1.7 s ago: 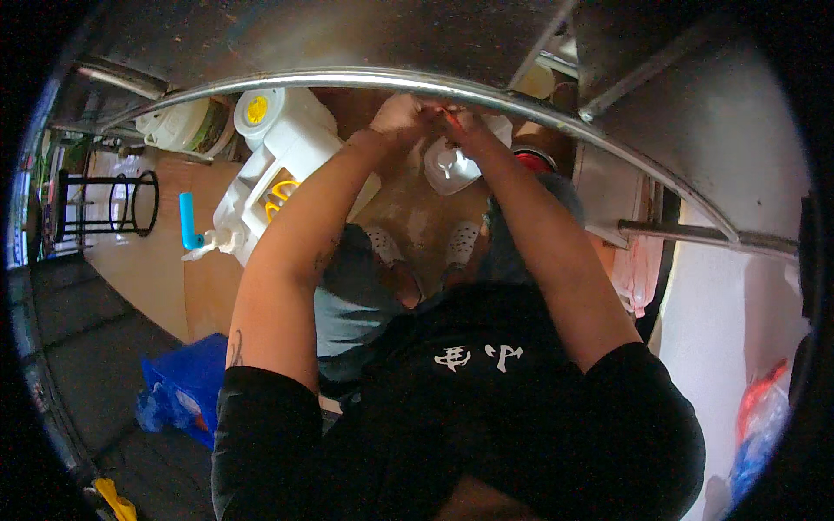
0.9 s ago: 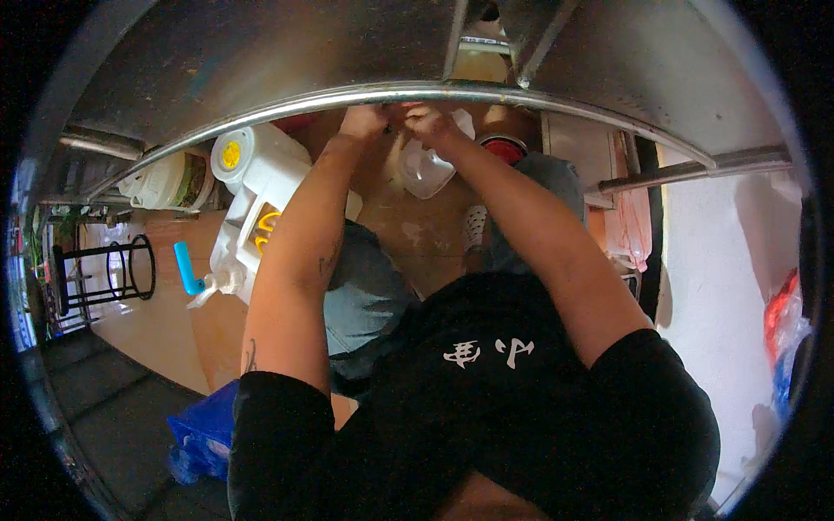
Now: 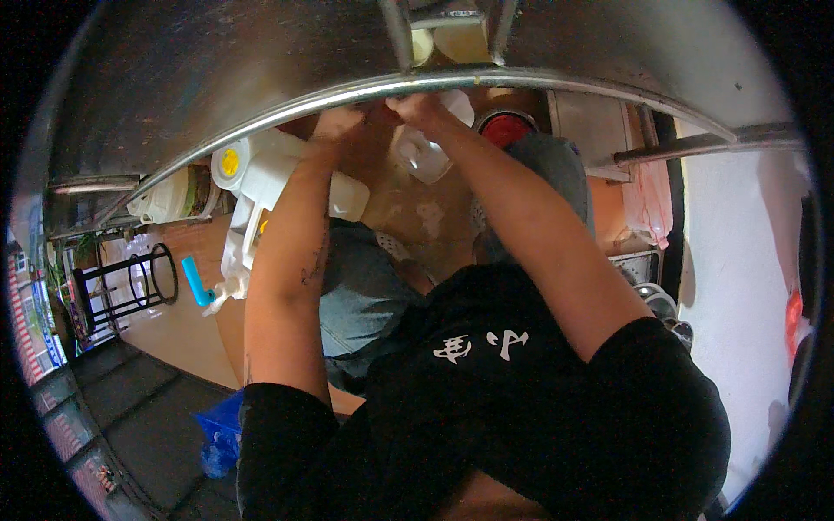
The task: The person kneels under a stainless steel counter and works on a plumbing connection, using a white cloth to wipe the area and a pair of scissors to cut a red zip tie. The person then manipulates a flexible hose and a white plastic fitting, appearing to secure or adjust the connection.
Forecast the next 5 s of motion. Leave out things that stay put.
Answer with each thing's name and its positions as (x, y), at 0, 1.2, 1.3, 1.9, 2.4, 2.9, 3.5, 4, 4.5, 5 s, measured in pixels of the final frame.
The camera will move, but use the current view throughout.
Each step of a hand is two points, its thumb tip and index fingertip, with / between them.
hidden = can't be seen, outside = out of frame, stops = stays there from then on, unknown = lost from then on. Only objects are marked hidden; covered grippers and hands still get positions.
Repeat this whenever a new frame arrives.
left hand: (375, 98)/(372, 82) (366, 100)/(360, 84) (367, 99)/(360, 86) (361, 100)/(353, 87) (360, 98)/(354, 89) (354, 102)/(351, 92) (353, 95)/(347, 88) (367, 92)/(365, 84) (374, 100)/(369, 96) (379, 112)/(377, 113)
right hand: (382, 97)/(383, 94) (371, 102)/(372, 94) (371, 96)/(372, 87) (369, 87)/(366, 90) (377, 91)/(375, 89) (378, 98)/(383, 88) (369, 116)/(373, 101) (375, 129)/(377, 126) (373, 112)/(361, 106) (368, 98)/(369, 103)

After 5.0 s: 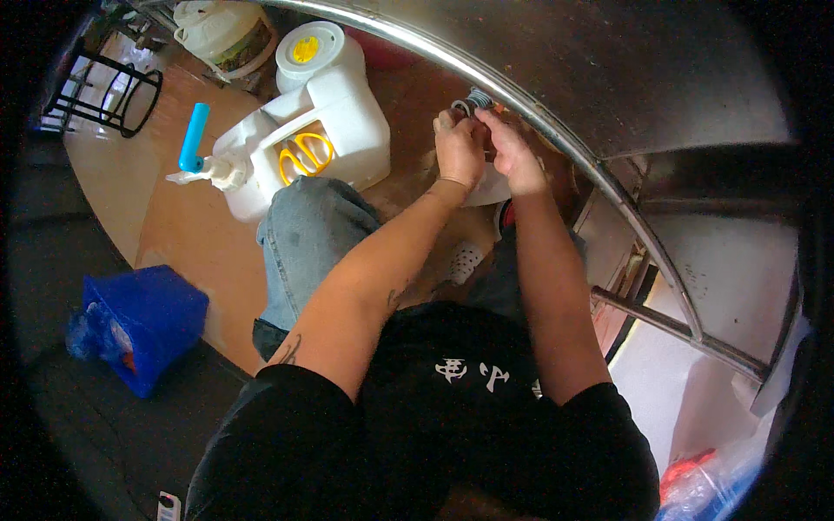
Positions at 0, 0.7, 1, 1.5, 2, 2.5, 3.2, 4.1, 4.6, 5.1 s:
gray corrugated flexible hose: (472, 102) (466, 96) (468, 92) (464, 86) (456, 86) (459, 89) (454, 94) stops
red zip tie: hidden (466, 115) hidden hidden hidden (451, 107) (453, 109) (450, 112) (463, 115) (452, 113)
left hand: (479, 129)/(476, 128) (468, 117)/(472, 117) (464, 109)/(468, 108) (455, 101)/(459, 103) (445, 99)/(454, 99) (451, 103)/(455, 105) (454, 119)/(453, 118) (449, 112)/(449, 109) stops
right hand: (478, 110)/(471, 113) (477, 111)/(469, 115) (479, 102)/(477, 110) (476, 95)/(474, 103) (464, 100)/(460, 107) (455, 104)/(450, 109) (461, 104)/(455, 103) (458, 113)/(451, 112) (467, 123)/(468, 127) (467, 111)/(464, 110)

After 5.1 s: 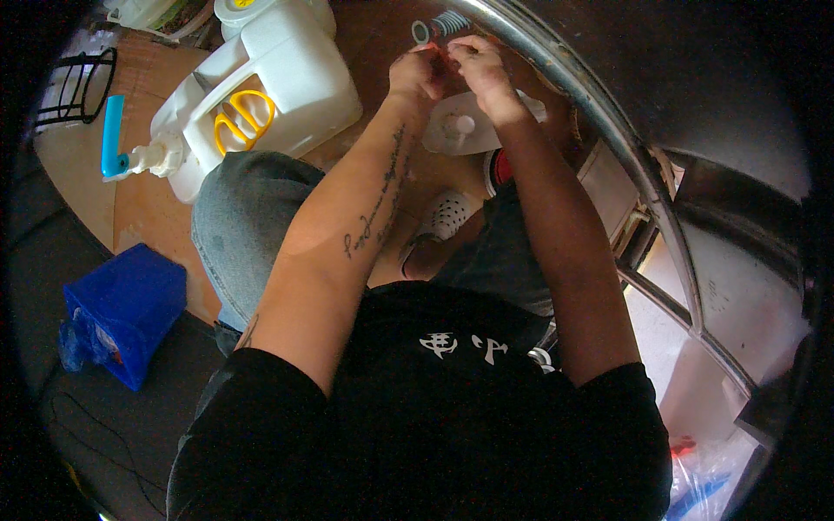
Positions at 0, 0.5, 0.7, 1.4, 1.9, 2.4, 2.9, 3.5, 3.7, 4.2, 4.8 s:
gray corrugated flexible hose: (437, 26) (437, 28) (437, 28) (433, 22) (435, 30) (435, 40) (440, 45) (447, 33) (449, 35) (448, 35) (451, 52)
left hand: (428, 45)/(437, 39) (426, 52)/(438, 44) (424, 49)/(438, 44) (404, 31)/(423, 30) (413, 25)/(426, 32) (426, 32)/(433, 36) (430, 37)/(440, 43) (438, 33)/(434, 36) (440, 33)/(443, 30) (436, 31)/(442, 32) (460, 43)/(463, 38)
right hand: (451, 44)/(449, 43) (447, 50)/(443, 52) (449, 52)/(445, 53) (468, 46)/(465, 47) (439, 36)/(445, 25) (443, 41)/(452, 36) (457, 41)/(452, 43) (466, 38)/(460, 35) (473, 37)/(464, 31) (462, 47)/(463, 44) (495, 34)/(482, 31)

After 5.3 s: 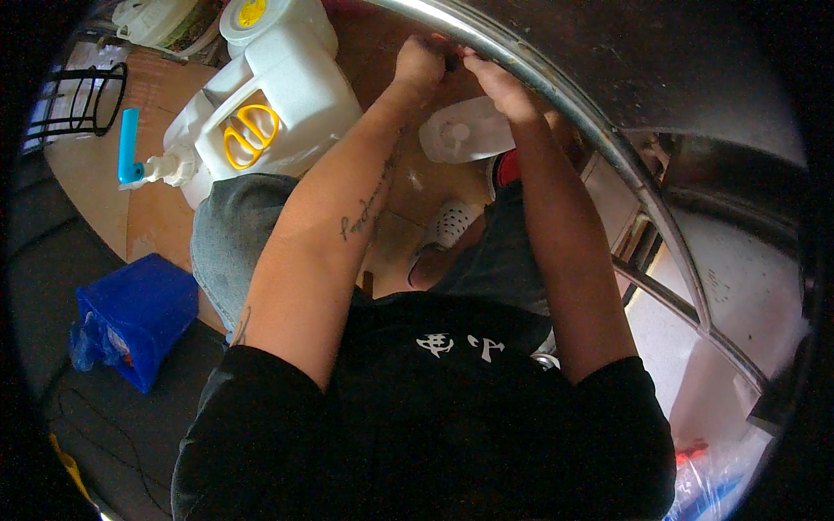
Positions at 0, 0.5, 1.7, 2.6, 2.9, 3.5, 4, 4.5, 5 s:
left hand: (447, 43)/(449, 45) (462, 61)/(449, 41) (448, 40)/(450, 34) (445, 35)/(443, 28) (431, 35)/(430, 28) (460, 39)/(459, 30) (466, 42)/(467, 33) (472, 45)/(472, 36) (473, 47)/(473, 38)
right hand: (486, 52)/(480, 49) (485, 57)/(480, 54) (472, 58)/(469, 55) (463, 60)/(468, 47) (469, 60)/(474, 43) (461, 60)/(471, 51) (476, 58)/(467, 57) (484, 53)/(474, 51) (490, 53)/(481, 49)

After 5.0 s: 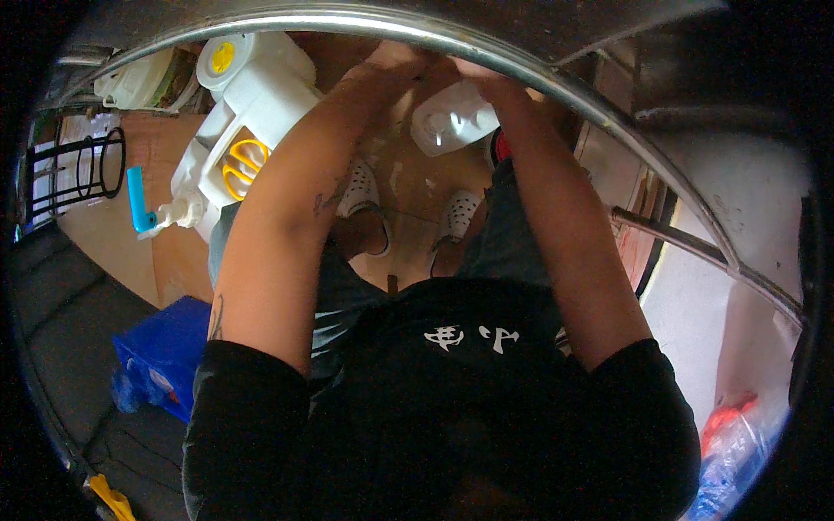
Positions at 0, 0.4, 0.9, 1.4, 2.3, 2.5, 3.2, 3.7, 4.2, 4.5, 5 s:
gray corrugated flexible hose: (419, 68) (421, 68) (422, 66) (419, 61) (422, 66) (424, 64) (425, 60) hidden hidden hidden (426, 49)
left hand: (432, 38)/(431, 30) (427, 38)/(427, 29) (429, 41)/(429, 32) (425, 49)/(418, 33) (431, 51)/(424, 39) (433, 54)/(428, 38) (416, 45)/(411, 32) (417, 42)/(414, 26) (413, 43)/(413, 26) (409, 45)/(411, 27) (415, 50)/(419, 29)
right hand: (452, 39)/(444, 38) (451, 42)/(445, 38) (431, 50)/(436, 39) (415, 48)/(424, 35) (437, 42)/(434, 35) (445, 41)/(441, 31) (416, 52)/(417, 40) (411, 62)/(403, 54) (397, 85)/(398, 74) (402, 86)/(401, 83) (404, 50)/(407, 30)

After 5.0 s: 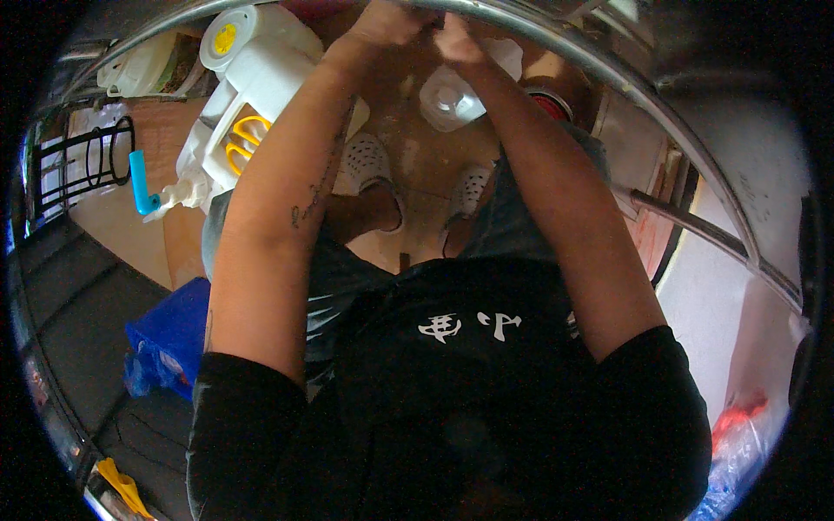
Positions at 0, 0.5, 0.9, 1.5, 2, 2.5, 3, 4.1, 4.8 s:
gray corrugated flexible hose: (435, 22) (408, 21) (407, 20) (408, 23) (413, 27) (418, 28) (400, 18) stops
left hand: (423, 22)/(426, 1) (412, 47)/(408, 40) (417, 37)/(411, 31) (415, 40)/(412, 29) (418, 42)/(410, 36) (417, 50)/(415, 41) (407, 34)/(413, 32) (412, 37)/(411, 39) (407, 35)/(420, 29)
right hand: (413, 24)/(416, 4) (416, 26)/(416, 26) (417, 27)/(419, 26) (422, 16)/(422, 20) (428, 35)/(431, 42) (431, 37)/(428, 46) (418, 16)/(416, 25) (419, 32)/(410, 37) (423, 41)/(424, 46)

